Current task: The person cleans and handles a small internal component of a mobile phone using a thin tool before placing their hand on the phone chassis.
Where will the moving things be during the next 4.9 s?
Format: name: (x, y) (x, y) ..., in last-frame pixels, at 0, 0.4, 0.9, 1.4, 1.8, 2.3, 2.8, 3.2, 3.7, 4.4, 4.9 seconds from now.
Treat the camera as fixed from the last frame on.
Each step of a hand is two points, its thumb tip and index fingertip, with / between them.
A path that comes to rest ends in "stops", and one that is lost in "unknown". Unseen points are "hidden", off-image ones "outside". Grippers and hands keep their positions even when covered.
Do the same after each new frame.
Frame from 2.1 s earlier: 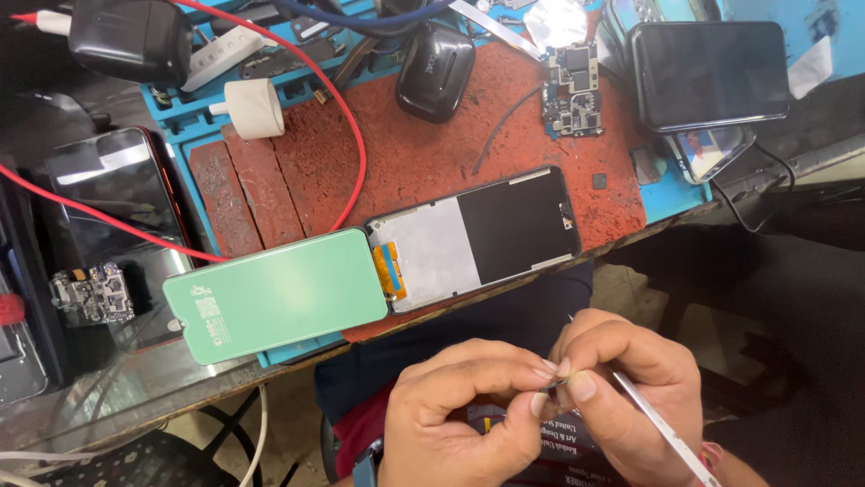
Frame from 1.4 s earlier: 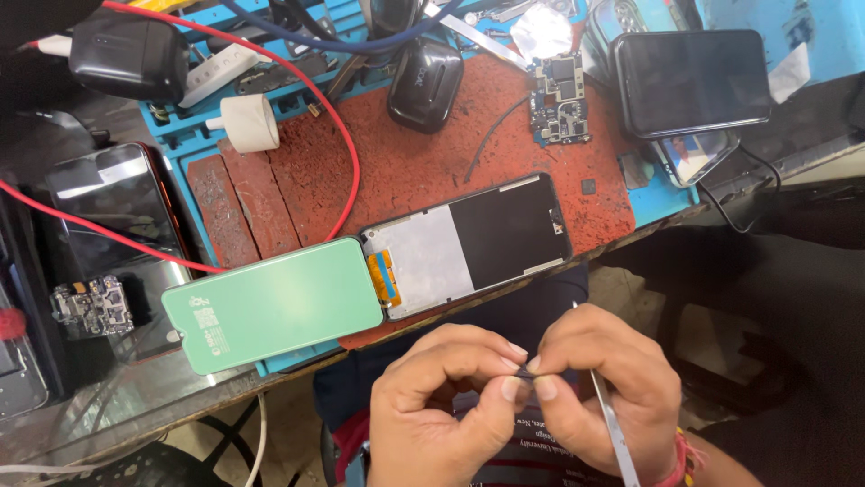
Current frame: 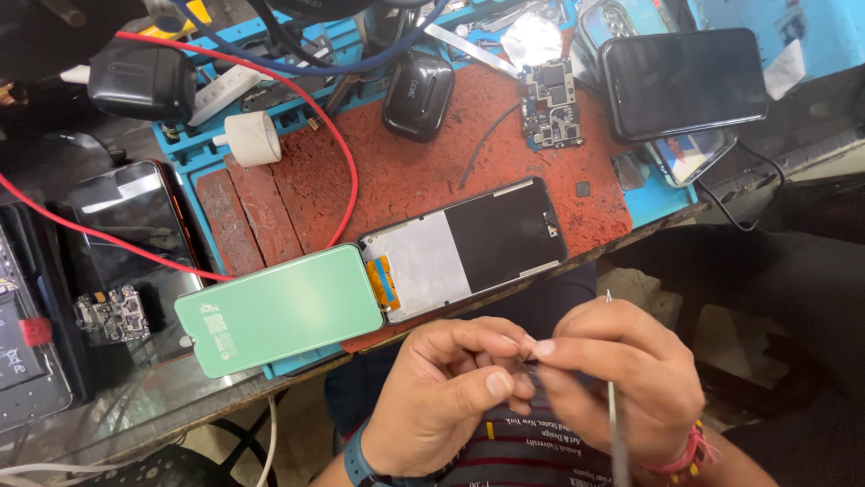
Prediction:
metal tweezers: (615, 413) (636, 453) (584, 450) (591, 446) (587, 452) (652, 422) (688, 402) (665, 397) (654, 396) (600, 461) (631, 427)
small thin black phone component: (530, 360) (517, 379) (515, 382) (516, 382) (514, 386) (530, 375) (540, 391) (548, 391) (549, 393) (534, 395) (538, 398)
left hand: (499, 378)/(507, 350) (490, 389)/(493, 369) (496, 395)/(497, 378) (498, 397)/(499, 380) (496, 399)/(499, 384) (531, 411)/(496, 367) (560, 411)/(507, 381) (568, 413)/(526, 398) (562, 406)/(532, 398) (525, 411)/(531, 389) (512, 396)/(525, 397)
right hand: (536, 361)/(548, 339) (570, 418)/(615, 439) (537, 442)/(573, 445) (536, 420)/(582, 435) (541, 443)/(580, 444) (594, 394)/(632, 387) (610, 367)/(590, 353) (558, 395)/(544, 390) (556, 394)/(548, 393) (517, 391)/(545, 379) (549, 401)/(558, 376)

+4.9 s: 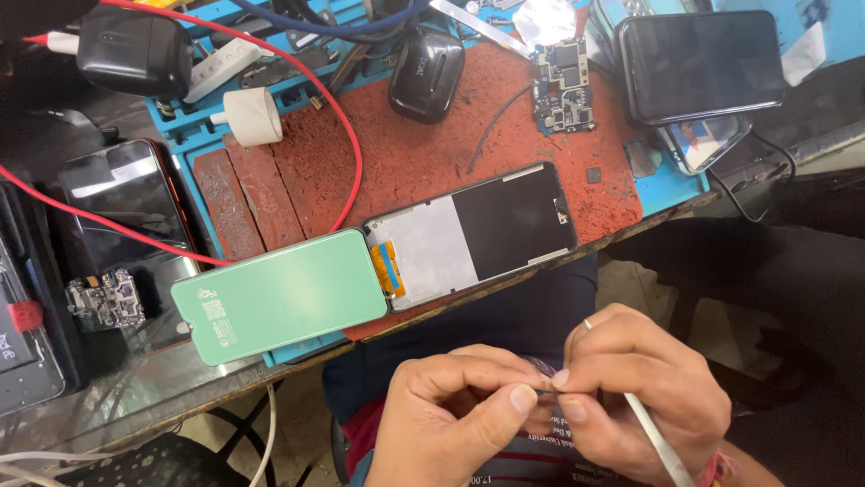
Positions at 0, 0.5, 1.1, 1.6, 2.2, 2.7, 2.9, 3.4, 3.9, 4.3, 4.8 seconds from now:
metal tweezers: (646, 423) (645, 420) (630, 429) (634, 411) (642, 408) (609, 442) (610, 443) (609, 437) (609, 438) (607, 429) (599, 443)
small thin black phone component: (547, 394) (551, 394) (542, 395) (536, 387) (537, 387) (536, 385) (537, 386) (537, 386) (533, 385) stops
left hand: (520, 390)/(533, 392) (529, 407)/(543, 390) (534, 402)/(534, 388) (533, 401)/(523, 385) (525, 398)/(524, 379) (524, 398)/(521, 381) (525, 402)/(524, 382) (525, 404)/(522, 387) (525, 403)/(519, 387) (523, 397)/(516, 384) (517, 395)/(512, 385)
right hand: (560, 397)/(570, 371) (557, 404)/(571, 373) (536, 392)/(558, 377) (551, 388)/(553, 372) (552, 382)/(549, 368) (559, 422)/(606, 438) (561, 419)/(608, 430) (564, 427)/(608, 430) (562, 428)/(608, 433) (563, 416)/(607, 423) (553, 432)/(597, 442)

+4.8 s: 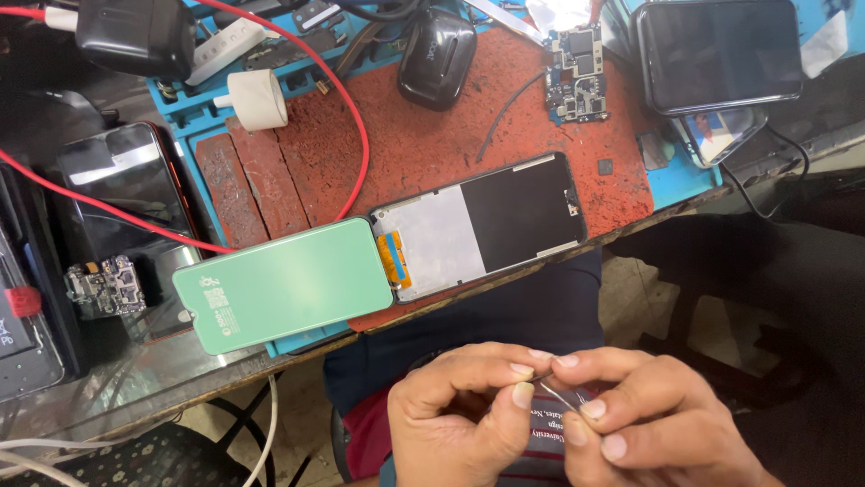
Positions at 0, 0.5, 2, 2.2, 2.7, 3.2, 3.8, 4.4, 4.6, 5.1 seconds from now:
metal tweezers: (611, 440) (595, 434) (591, 424) (587, 427) (589, 422) (589, 419) (593, 422) (600, 421) (618, 399) (656, 401)
small thin black phone component: (538, 377) (532, 368) (524, 357) (523, 358) (525, 358) (524, 355) (523, 356) (527, 360) (529, 362) (535, 362)
left hand: (526, 389)/(521, 379) (519, 379)/(520, 371) (509, 364)/(516, 363) (515, 369)/(520, 367) (516, 367)/(521, 365) (516, 366)/(520, 362) (512, 363)/(521, 361) (518, 368)/(525, 367) (519, 371)/(518, 367) (522, 373)/(528, 367)
right hand: (563, 427)/(610, 439) (546, 418)/(592, 426) (541, 405)/(580, 415) (537, 402)/(574, 416) (541, 399)/(578, 412) (541, 394)/(577, 406) (540, 397)/(574, 409) (548, 398)/(586, 407) (580, 378)/(618, 385) (601, 358)/(576, 344)

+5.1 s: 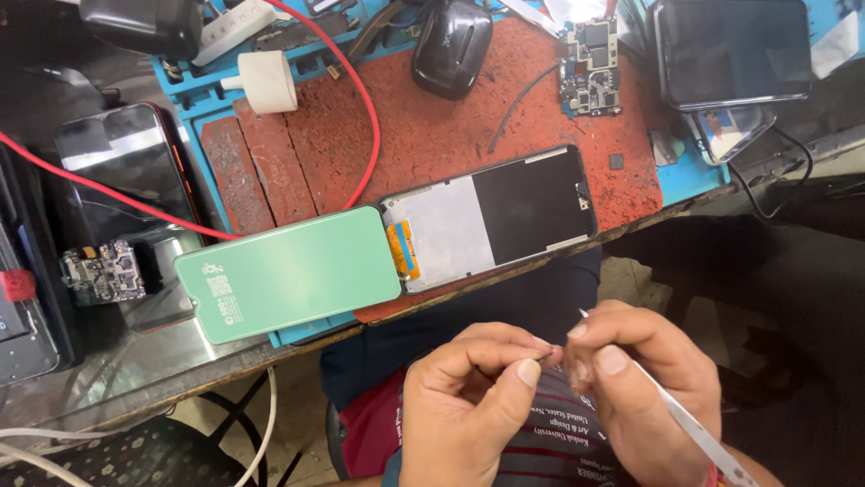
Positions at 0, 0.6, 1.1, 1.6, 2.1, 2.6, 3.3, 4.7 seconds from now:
metal tweezers: (665, 399) (610, 425) (612, 422) (611, 419) (604, 419) (614, 417) (604, 421) (616, 408)
right hand: (610, 355)/(584, 341) (560, 396)/(603, 413) (562, 396)/(604, 407) (565, 392)/(605, 405) (550, 395)/(592, 407) (559, 388)/(602, 399) (557, 395)/(597, 405) (563, 383)/(602, 394)

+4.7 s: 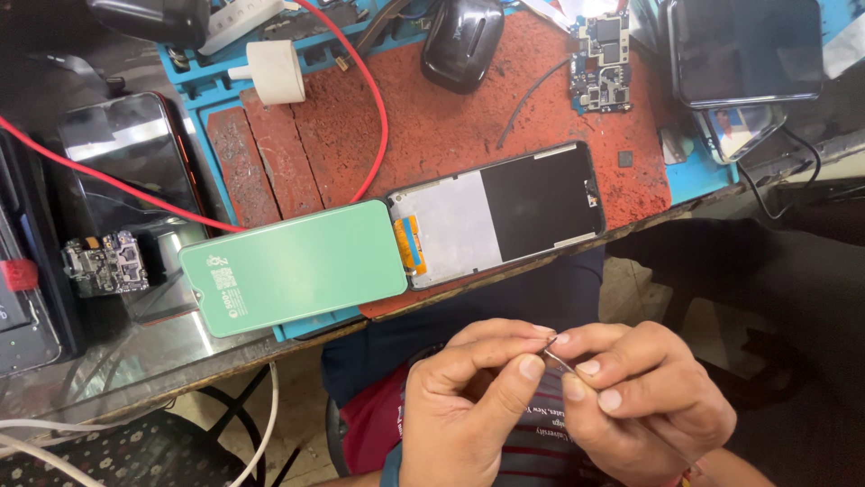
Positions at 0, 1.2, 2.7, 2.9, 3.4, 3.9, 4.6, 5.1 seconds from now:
metal tweezers: (622, 406) (653, 415) (664, 420) (664, 424) (675, 412) (663, 418) (657, 424) (695, 451)
small thin black phone component: (549, 342) (552, 358) (571, 364) (572, 364) (575, 369) (572, 368) (575, 382) (566, 391)
left hand: (535, 366)/(545, 350) (549, 372)/(545, 352) (553, 383)/(559, 368) (557, 387)/(562, 369) (555, 391)/(564, 369) (558, 393)/(559, 370) (574, 413)/(568, 389) (558, 404)/(554, 387)
right hand: (568, 381)/(607, 392) (560, 363)/(564, 346) (585, 370)/(589, 351) (583, 372)/(589, 354) (588, 366)/(584, 357) (584, 365)/(584, 352) (581, 385)/(575, 382) (638, 421)/(681, 413)

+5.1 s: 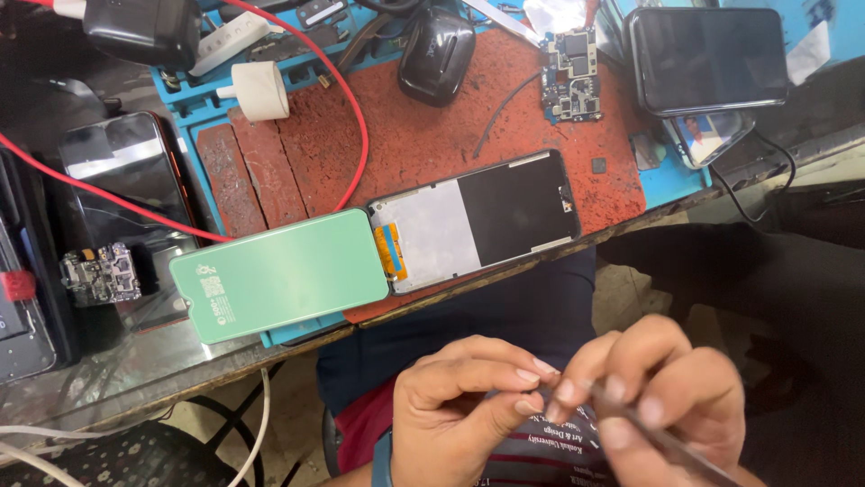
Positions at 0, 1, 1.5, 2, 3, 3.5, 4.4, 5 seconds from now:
metal tweezers: (662, 441) (650, 429) (647, 429) (645, 422) (641, 419) stops
small thin black phone component: (545, 390) (541, 387) (541, 388) (539, 387) (535, 384) (534, 381) (531, 380) (524, 383)
left hand: (538, 403)/(532, 386) (536, 398)/(531, 382) (535, 396)/(531, 382) (533, 396)/(526, 383) (533, 395)/(525, 380) (532, 396)/(526, 383) (528, 393)/(525, 380) (523, 394)/(527, 380)
right hand: (610, 415)/(649, 406) (561, 411)/(608, 418) (561, 414)/(602, 414) (564, 414)/(605, 415) (567, 414)/(604, 410) (564, 411)/(599, 411) (554, 402)/(597, 406) (567, 404)/(613, 408)

